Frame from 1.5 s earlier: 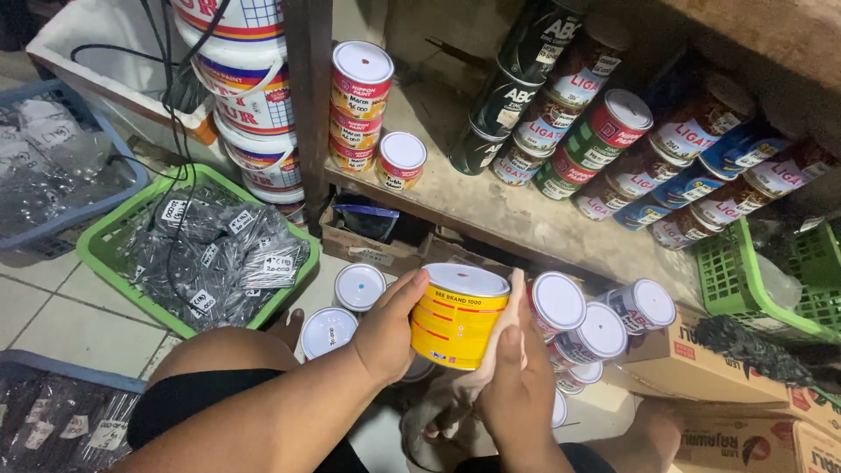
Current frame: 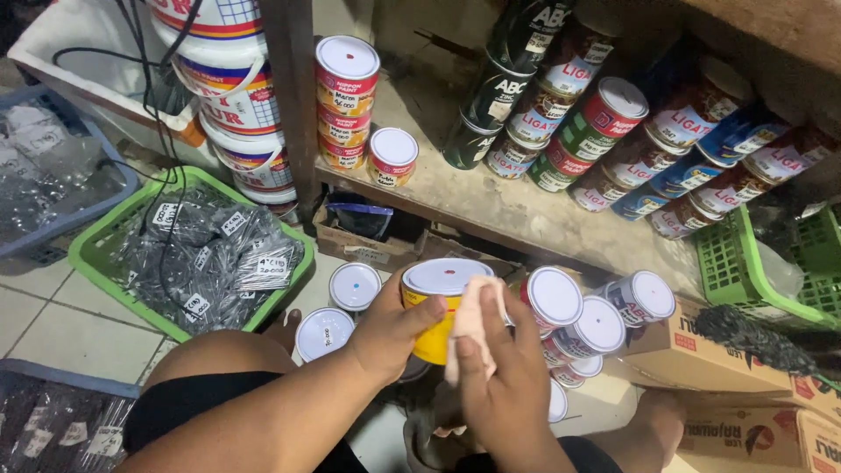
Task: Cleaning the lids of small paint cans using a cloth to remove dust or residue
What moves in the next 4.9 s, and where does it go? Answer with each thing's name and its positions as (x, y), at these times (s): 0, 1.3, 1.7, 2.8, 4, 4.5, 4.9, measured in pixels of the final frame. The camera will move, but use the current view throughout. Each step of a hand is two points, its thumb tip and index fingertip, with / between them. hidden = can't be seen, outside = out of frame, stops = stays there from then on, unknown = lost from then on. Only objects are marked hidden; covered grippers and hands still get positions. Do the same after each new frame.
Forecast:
pale pink cloth: (470, 335) (476, 342) (489, 357) (467, 342) (507, 358) (469, 371) (488, 351)
left hand: (440, 302)/(448, 274) (431, 287)/(439, 258) (412, 292)/(438, 279) (419, 278)/(433, 269) (404, 271)/(431, 261) (416, 278)/(435, 269) (416, 280)/(434, 268)
right hand: (469, 343)/(490, 292) (481, 347)/(493, 292) (509, 333)/(504, 283) (468, 351)/(491, 301) (534, 336)/(515, 304) (453, 387)/(462, 344) (479, 356)/(490, 321)

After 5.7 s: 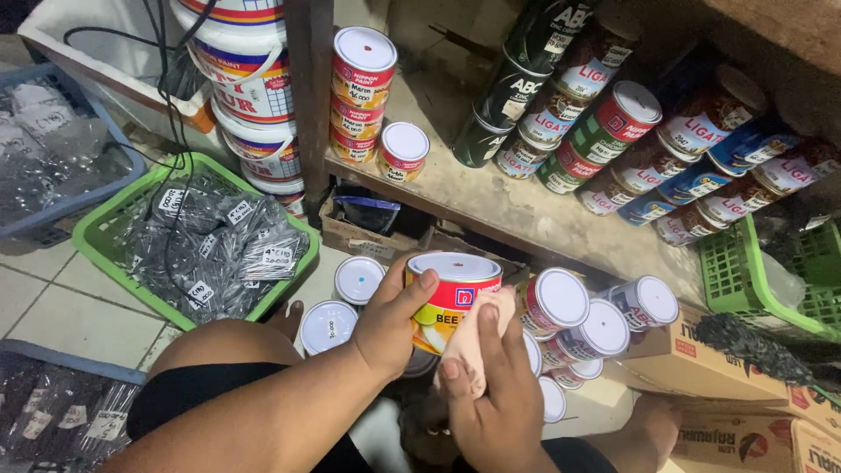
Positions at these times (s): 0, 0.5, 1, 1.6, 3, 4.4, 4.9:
pale pink cloth: (473, 344) (471, 351) (477, 345) (474, 350) (481, 347) (477, 371) (508, 371)
left hand: (431, 275)/(440, 263) (425, 273)/(438, 264) (427, 270)/(439, 261) (428, 273)/(439, 263) (432, 281)/(433, 256) (402, 252)/(447, 267) (413, 266)/(457, 275)
right hand: (457, 366)/(492, 309) (459, 369)/(498, 312) (463, 363)/(512, 302) (455, 369)/(505, 310) (461, 360)/(508, 301) (511, 330)/(496, 284) (530, 369)/(521, 305)

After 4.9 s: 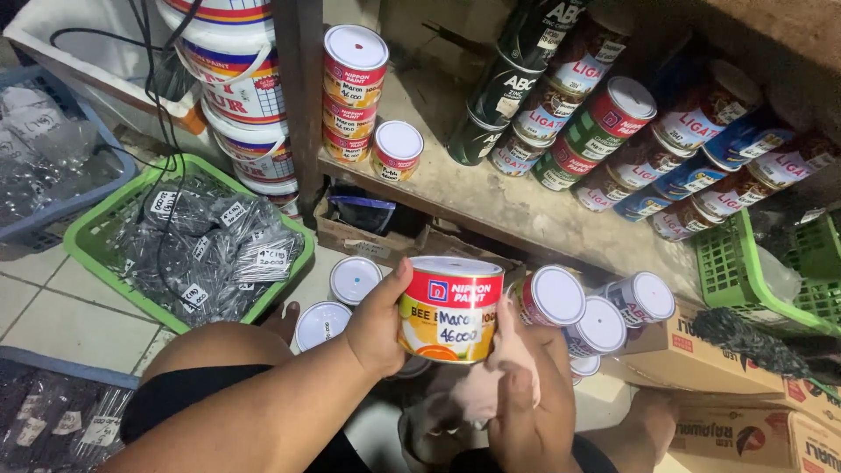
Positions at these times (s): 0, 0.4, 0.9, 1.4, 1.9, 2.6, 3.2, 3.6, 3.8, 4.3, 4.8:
yellow and red paint can: (449, 309) (454, 318) (454, 316) (454, 306) (461, 317) (478, 355) (473, 374) (478, 359) (482, 350) (466, 326) (465, 338)
pale pink cloth: (499, 371) (497, 370) (494, 360) (470, 349) (505, 359) (532, 371) (513, 366) (523, 367) (521, 365) (507, 383) (517, 383)
left hand: (404, 265)/(449, 273) (414, 281)/(453, 271) (427, 294)/(449, 262) (456, 313)/(443, 253) (461, 335)/(451, 259) (482, 422)/(481, 291) (474, 424)/(492, 292) (488, 403)/(497, 313) (490, 390)/(490, 311) (487, 365)/(467, 279) (481, 399)/(449, 269)
right hand: (521, 368)/(513, 303) (518, 345)/(511, 291) (506, 356)/(516, 294) (466, 372)/(489, 320) (523, 346)/(518, 306) (532, 324)/(510, 308) (502, 328)/(493, 315) (523, 315)/(508, 310) (531, 316)/(517, 328) (518, 332)/(510, 358) (540, 377)/(526, 325)

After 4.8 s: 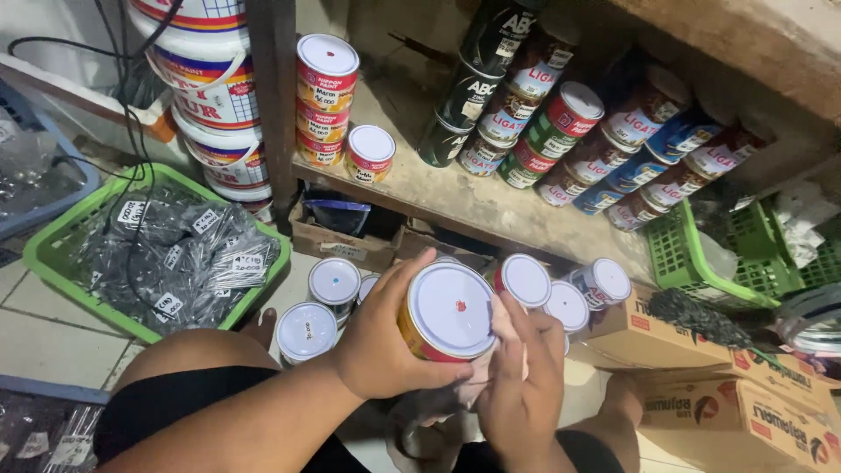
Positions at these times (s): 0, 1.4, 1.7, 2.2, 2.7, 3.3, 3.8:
yellow and red paint can: (445, 314) (423, 286) (422, 278) (449, 283) (450, 283) (456, 283) (438, 293)
pale pink cloth: (494, 349) (468, 308) (467, 286) (489, 302) (490, 297) (489, 301) (477, 299)
left hand: (463, 368)/(428, 252) (426, 279)/(417, 253) (421, 269)/(418, 247) (438, 273)/(428, 244) (436, 276)/(429, 252) (464, 289)/(432, 253) (428, 272)/(425, 247)
right hand: (514, 340)/(500, 299) (482, 294)/(477, 259) (457, 306)/(471, 263) (477, 310)/(495, 266) (477, 295)/(492, 261) (478, 306)/(501, 263) (472, 311)/(484, 267)

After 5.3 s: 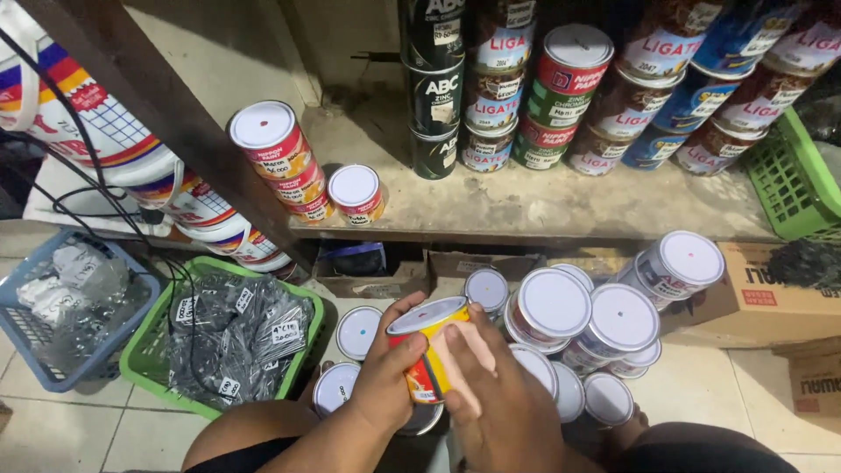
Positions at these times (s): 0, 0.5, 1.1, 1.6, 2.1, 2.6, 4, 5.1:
yellow and red paint can: (432, 348) (435, 348) (434, 354) (434, 351) (436, 357) (444, 361) stops
pale pink cloth: (463, 361) (468, 363) (480, 356) (467, 366) (480, 366) (493, 372) (482, 358) (489, 353)
left hand: (420, 341)/(422, 297) (427, 343)/(420, 296) (421, 350)/(421, 294) (422, 346)/(421, 295) (413, 353)/(423, 300) (408, 354)/(437, 312) (415, 342)/(424, 297) (410, 339)/(432, 312)
right hand: (453, 390)/(456, 326) (457, 392)/(451, 333) (479, 368)/(464, 317) (458, 394)/(447, 338) (472, 392)/(470, 326) (488, 363)/(476, 309) (465, 386)/(477, 314) (487, 352)/(476, 316)

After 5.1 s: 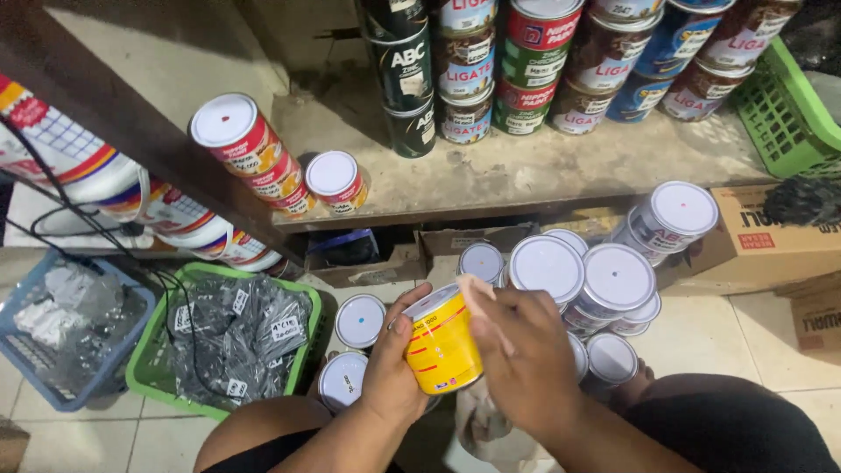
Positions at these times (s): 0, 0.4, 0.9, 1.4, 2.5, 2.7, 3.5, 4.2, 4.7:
yellow and red paint can: (442, 339) (436, 337) (438, 341) (451, 356) (433, 335) (432, 332) (434, 329) (441, 332) (434, 327)
pale pink cloth: (484, 328) (451, 331) (468, 321) (477, 309) (452, 327) (443, 329) (469, 323) (476, 323) (452, 345)
left hand: (404, 323)/(426, 292) (399, 315)/(424, 291) (412, 327)/(425, 287) (421, 343)/(443, 295) (411, 323)/(420, 287) (407, 313)/(419, 288) (413, 314)/(413, 287) (428, 312)/(426, 295) (422, 306)/(419, 293)
right hand: (481, 327)/(467, 293) (433, 416)/(449, 320) (444, 414)/(469, 306) (457, 387)/(486, 281) (437, 447)/(453, 331) (431, 428)/(434, 334) (453, 366)/(454, 303) (457, 343)/(464, 277) (431, 392)/(434, 314)

